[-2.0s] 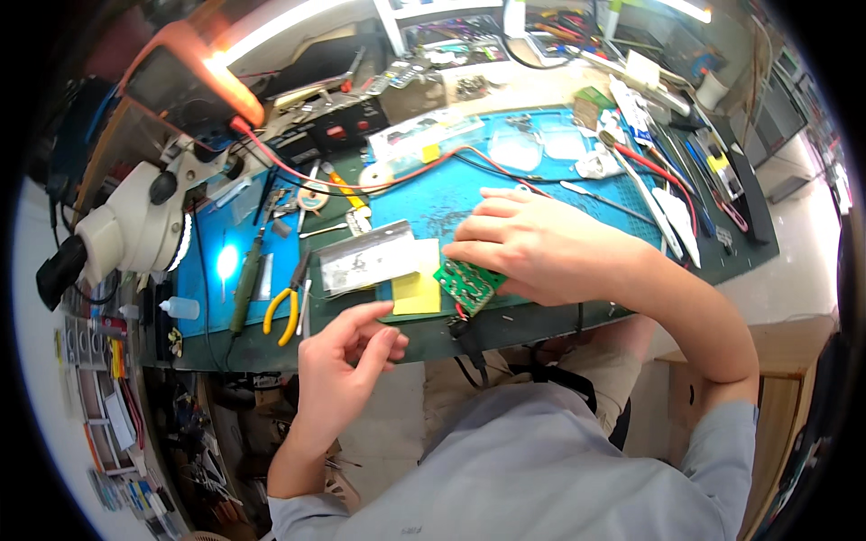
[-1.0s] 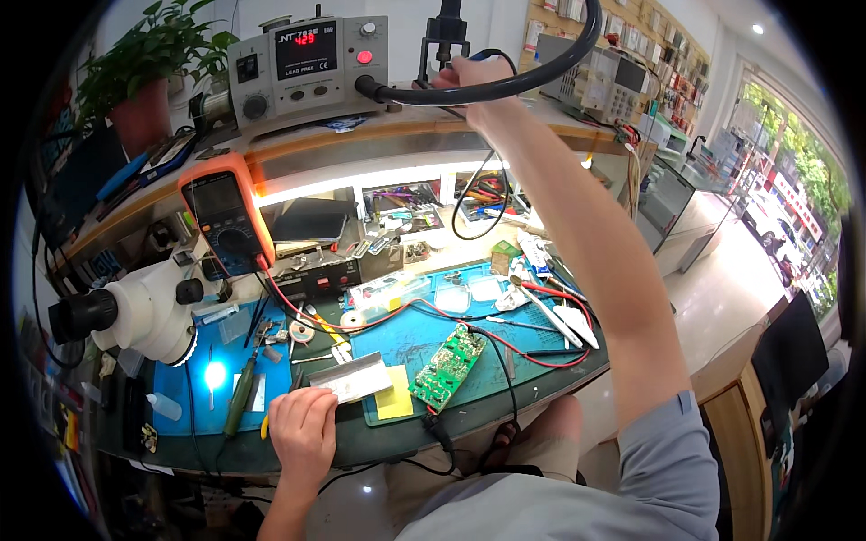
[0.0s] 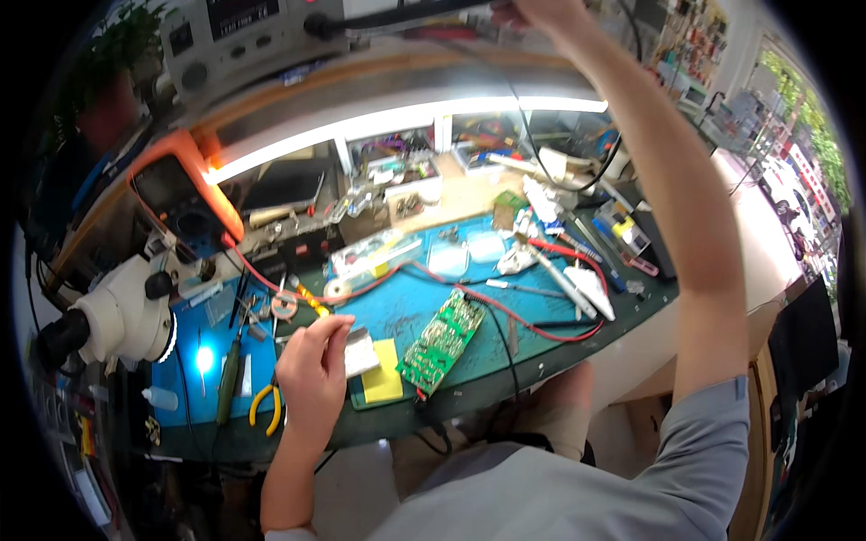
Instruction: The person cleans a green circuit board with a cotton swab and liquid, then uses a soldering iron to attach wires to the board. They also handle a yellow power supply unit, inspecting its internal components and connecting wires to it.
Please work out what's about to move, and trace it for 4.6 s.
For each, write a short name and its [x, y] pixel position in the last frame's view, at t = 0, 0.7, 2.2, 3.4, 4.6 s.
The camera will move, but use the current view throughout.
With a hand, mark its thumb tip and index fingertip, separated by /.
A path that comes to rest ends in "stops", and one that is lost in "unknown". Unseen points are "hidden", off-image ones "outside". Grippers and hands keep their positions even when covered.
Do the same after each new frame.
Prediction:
blue and yellow soldering iron: [538, 94] [546, 353] [517, 398] stops
thin silver solder wire: [216, 281] [253, 321] [299, 330] hidden [305, 342]
left hand: [341, 333]/[338, 325] [395, 399]/[396, 392] [407, 401]/[409, 390] unknown
right hand: outside [528, 372]/[539, 324] [514, 399]/[512, 387] stops

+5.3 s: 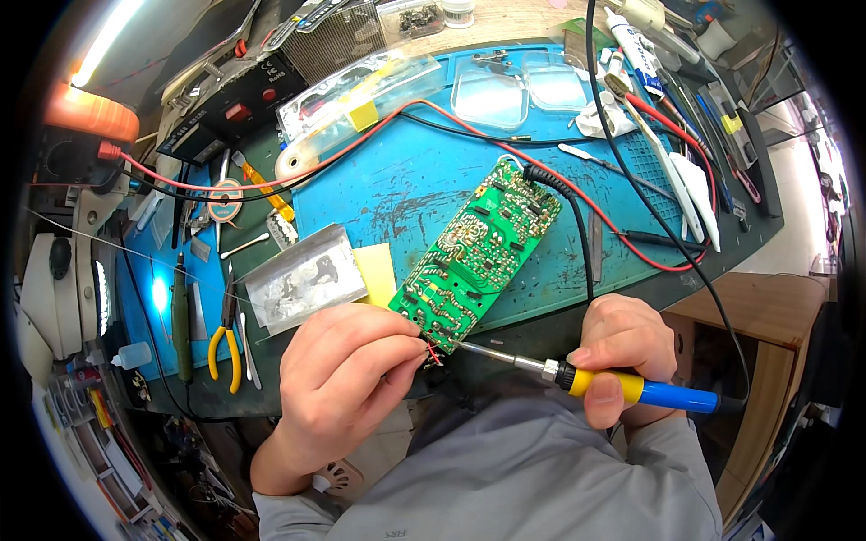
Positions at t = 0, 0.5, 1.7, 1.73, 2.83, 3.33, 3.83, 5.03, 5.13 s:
blue and yellow soldering iron: [587, 381] [586, 382] [596, 359] [595, 359] [595, 341] stops
right hand: [578, 377]/[582, 354] [578, 377]/[579, 356] [583, 366]/[591, 345] [583, 365]/[592, 345] [591, 336]/[587, 319] stops

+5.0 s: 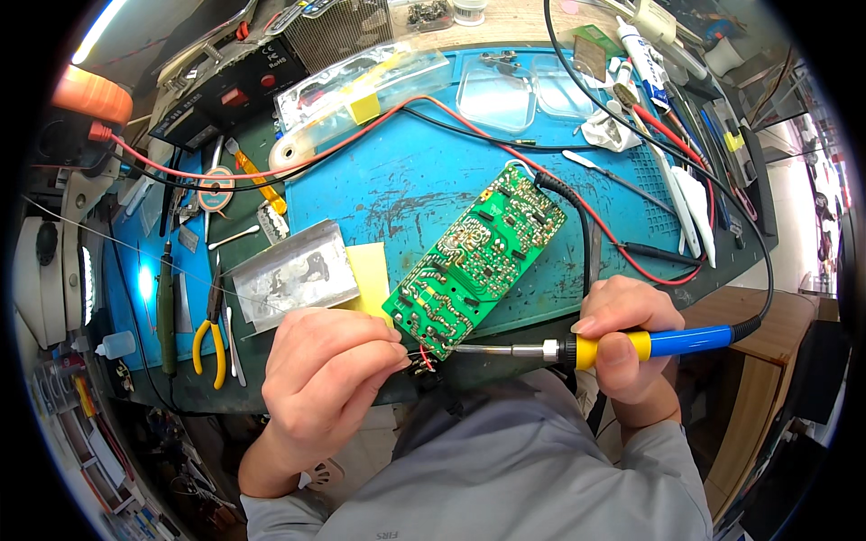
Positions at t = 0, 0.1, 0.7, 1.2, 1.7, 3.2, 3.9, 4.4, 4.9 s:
green circuit board: [475, 260] [475, 260] [475, 260] [480, 260] [454, 249] stops
blue and yellow soldering iron: [590, 352] [590, 352] [612, 374] [598, 313] [576, 224] [562, 426] stops
thin silver solder wire: [216, 287] [216, 287] [209, 280] [203, 275] [197, 285] [224, 297] [223, 300] [224, 295] [225, 290]
left hand: [399, 360]/[393, 349] [398, 360]/[393, 348] [392, 347]/[381, 340] [389, 338]/[379, 333] [395, 346]/[386, 345] [404, 352]/[405, 347] stops
right hand: [585, 345]/[584, 329] [588, 345]/[584, 329] [583, 429]/[614, 345] [537, 327]/[546, 296] [518, 290]/[529, 220] [564, 484]/[560, 403] [568, 478]/[558, 404] unknown

